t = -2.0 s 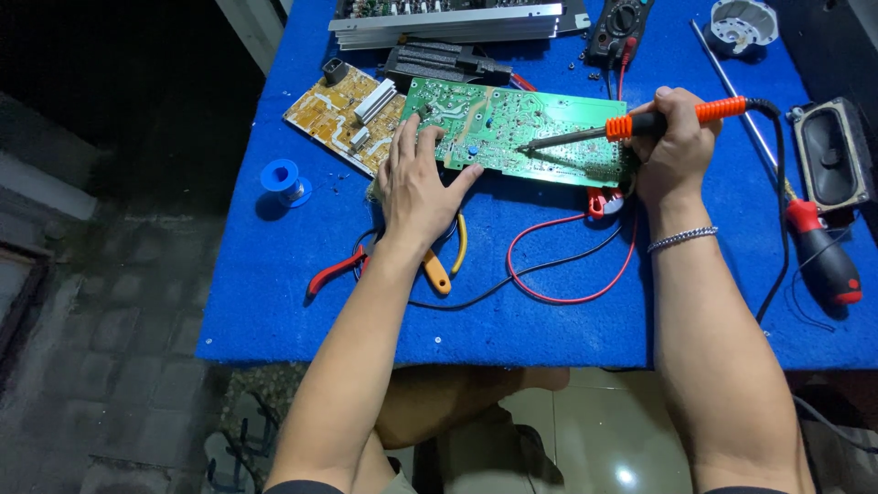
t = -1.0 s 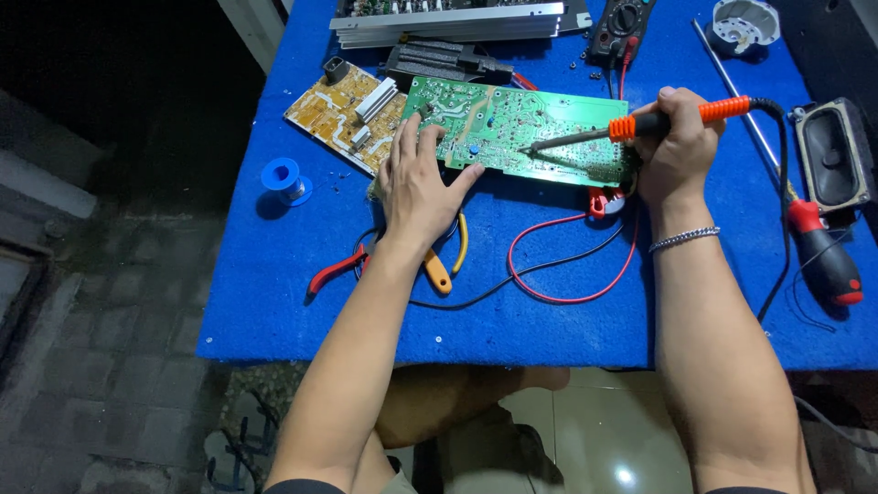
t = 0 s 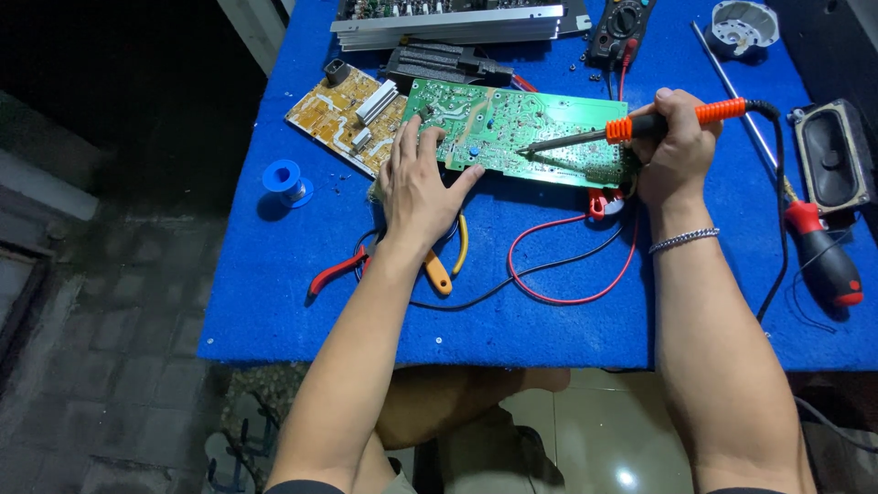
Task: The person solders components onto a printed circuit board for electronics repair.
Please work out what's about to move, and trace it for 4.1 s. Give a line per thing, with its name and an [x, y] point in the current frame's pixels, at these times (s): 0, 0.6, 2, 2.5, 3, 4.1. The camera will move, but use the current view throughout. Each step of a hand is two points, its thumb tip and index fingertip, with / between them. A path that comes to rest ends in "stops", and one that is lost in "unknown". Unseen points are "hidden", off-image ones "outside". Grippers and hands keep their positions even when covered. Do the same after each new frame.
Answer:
orange and black soldering iron: [638, 126] [780, 98] [763, 117] stops
red-handled needle-nose pliers: [362, 255] [362, 255] [366, 264] [345, 275] [345, 275] [353, 257]
left hand: [480, 171]/[439, 130] [479, 174]/[440, 141] [381, 258]/[363, 246] [327, 220]/[319, 217] [321, 202]/[316, 197] [330, 192]/[327, 192]
right hand: [673, 91]/[650, 119] [819, 74]/[778, 88] [462, 205]/[449, 192] [444, 222]/[457, 212] [472, 160]/[483, 161] [384, 305]/[387, 283]

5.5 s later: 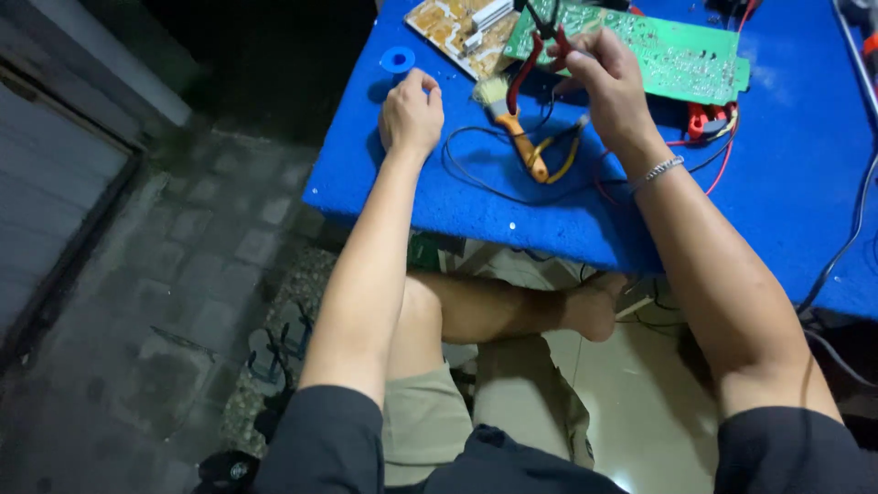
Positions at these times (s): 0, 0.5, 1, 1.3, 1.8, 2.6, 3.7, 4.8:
red-handled needle-nose pliers: [547, 37] [601, 22] [589, 24] [568, 42] [565, 47] [561, 56] stops
left hand: [438, 86]/[433, 86] [511, 44]/[510, 40] [515, 39]/[508, 30] [510, 46]/[505, 39] [506, 48]/[503, 43] [520, 42]/[522, 41] [520, 43]/[523, 44] [529, 43]/[527, 30]
right hand: [573, 56]/[577, 58] [614, 50]/[598, 40] [579, 58]/[597, 39] [562, 69]/[580, 51] [561, 68]/[584, 58] [552, 80]/[579, 71] [552, 86]/[576, 75] [558, 77]/[574, 83]

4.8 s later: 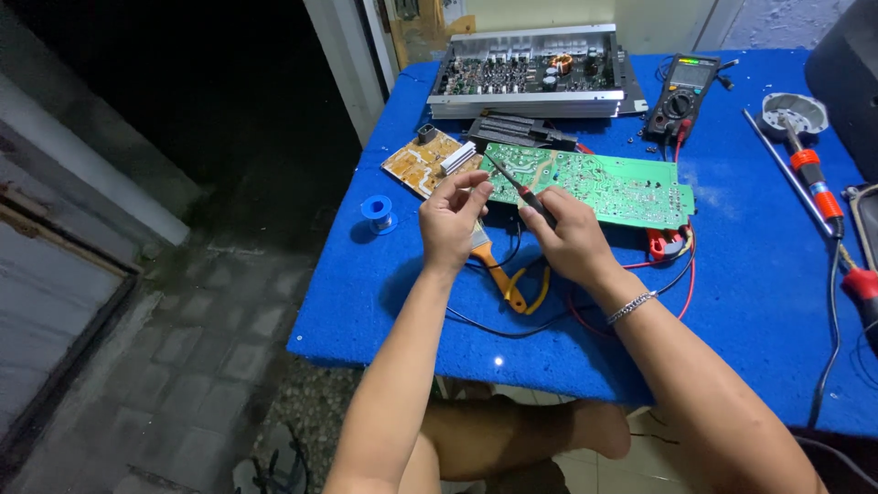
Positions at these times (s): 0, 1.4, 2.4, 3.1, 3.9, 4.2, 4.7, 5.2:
red-handled needle-nose pliers: [525, 193] [515, 216] stops
small component with thin wire leads: [487, 176] [469, 176] [468, 179] [464, 171] [466, 175] [467, 177] [465, 177] [460, 169]
left hand: [490, 186]/[487, 174] [465, 176]/[469, 177] [461, 177]/[468, 175] stops
right hand: [522, 212]/[538, 215] [530, 211]/[546, 242] [529, 209]/[531, 242] [528, 215]/[520, 244] [523, 214]/[525, 248] [526, 215]/[515, 244] [527, 214]/[529, 244] [527, 210]/[524, 242]

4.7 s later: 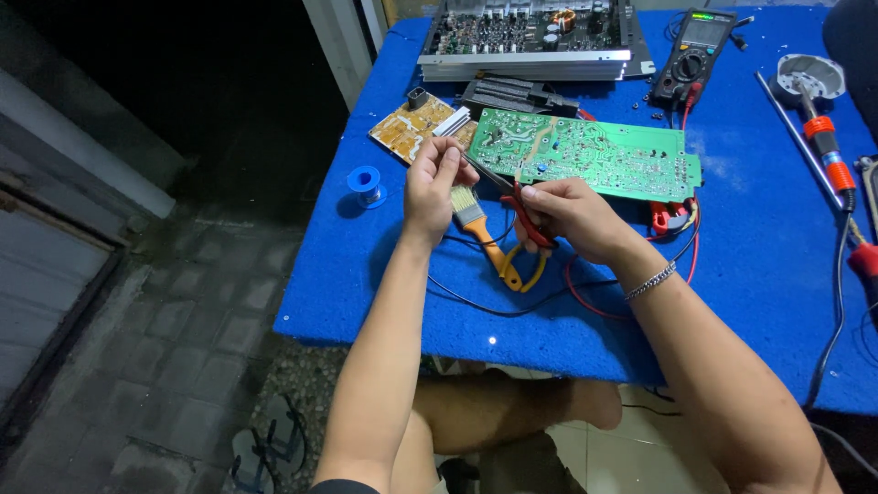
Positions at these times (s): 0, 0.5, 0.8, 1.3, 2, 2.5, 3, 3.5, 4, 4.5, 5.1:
red-handled needle-nose pliers: [512, 193] [510, 189] [525, 163] [527, 156] [515, 172] stops
small component with thin wire leads: [460, 150] [453, 141] [460, 147] [494, 162] [478, 152] [484, 153] stops
left hand: [454, 148]/[463, 147] [450, 145]/[460, 146] [451, 147]/[457, 146] [488, 163]/[488, 151] [478, 157]/[468, 147] [484, 159]/[490, 155] [481, 161]/[487, 156] [480, 160]/[484, 154] [479, 161]/[487, 159] [476, 161]/[482, 161] [481, 158]/[483, 152]
right hand: [525, 189]/[527, 221] [524, 186]/[521, 219] [531, 181]/[528, 203] [527, 182]/[535, 175] [511, 197]/[531, 187] [513, 197]/[532, 186] [512, 198]/[531, 187] stops

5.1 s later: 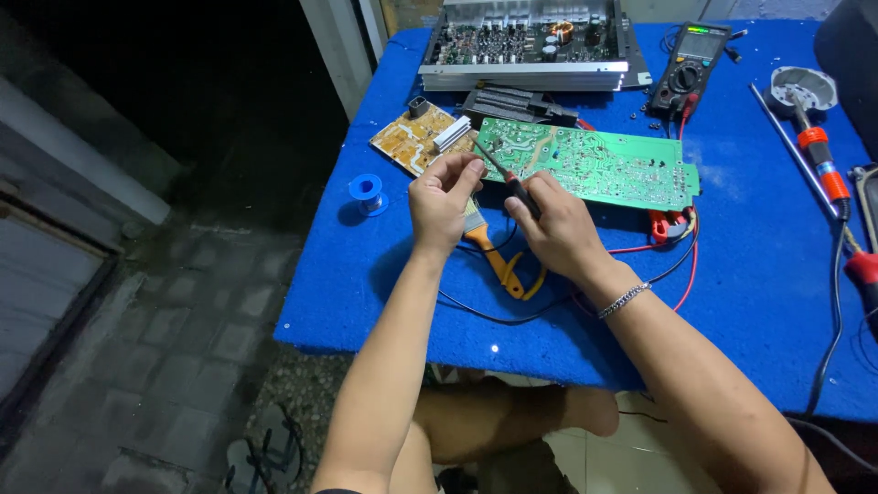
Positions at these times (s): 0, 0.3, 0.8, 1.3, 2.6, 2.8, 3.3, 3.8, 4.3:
small component with thin wire leads: [481, 159] [481, 158] [473, 155] [481, 156] [472, 152] [476, 156] [478, 153] [475, 155] [464, 150]
left hand: [478, 163]/[480, 157] [475, 160]/[477, 156] [471, 158]/[475, 157] [476, 161]/[476, 151] [467, 157]/[473, 157] [471, 160]/[475, 158] [476, 159]/[478, 156] [468, 160]/[474, 160] [461, 155]/[465, 155]

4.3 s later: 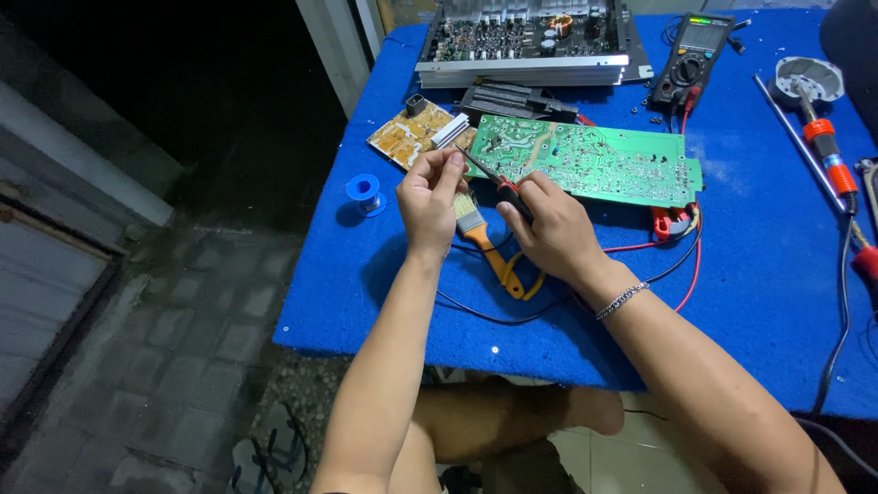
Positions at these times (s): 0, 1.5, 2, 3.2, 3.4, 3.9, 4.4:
small component with thin wire leads: [460, 150] hidden hidden [471, 158] stops
left hand: [457, 154]/[461, 154] [470, 166]/[506, 157] [437, 153]/[465, 154] [470, 165]/[467, 159] [471, 165]/[468, 161] stops
right hand: [500, 209]/[519, 200] [525, 188]/[520, 188] [501, 215]/[524, 223] [515, 203]/[530, 191] [510, 205]/[535, 196] stops

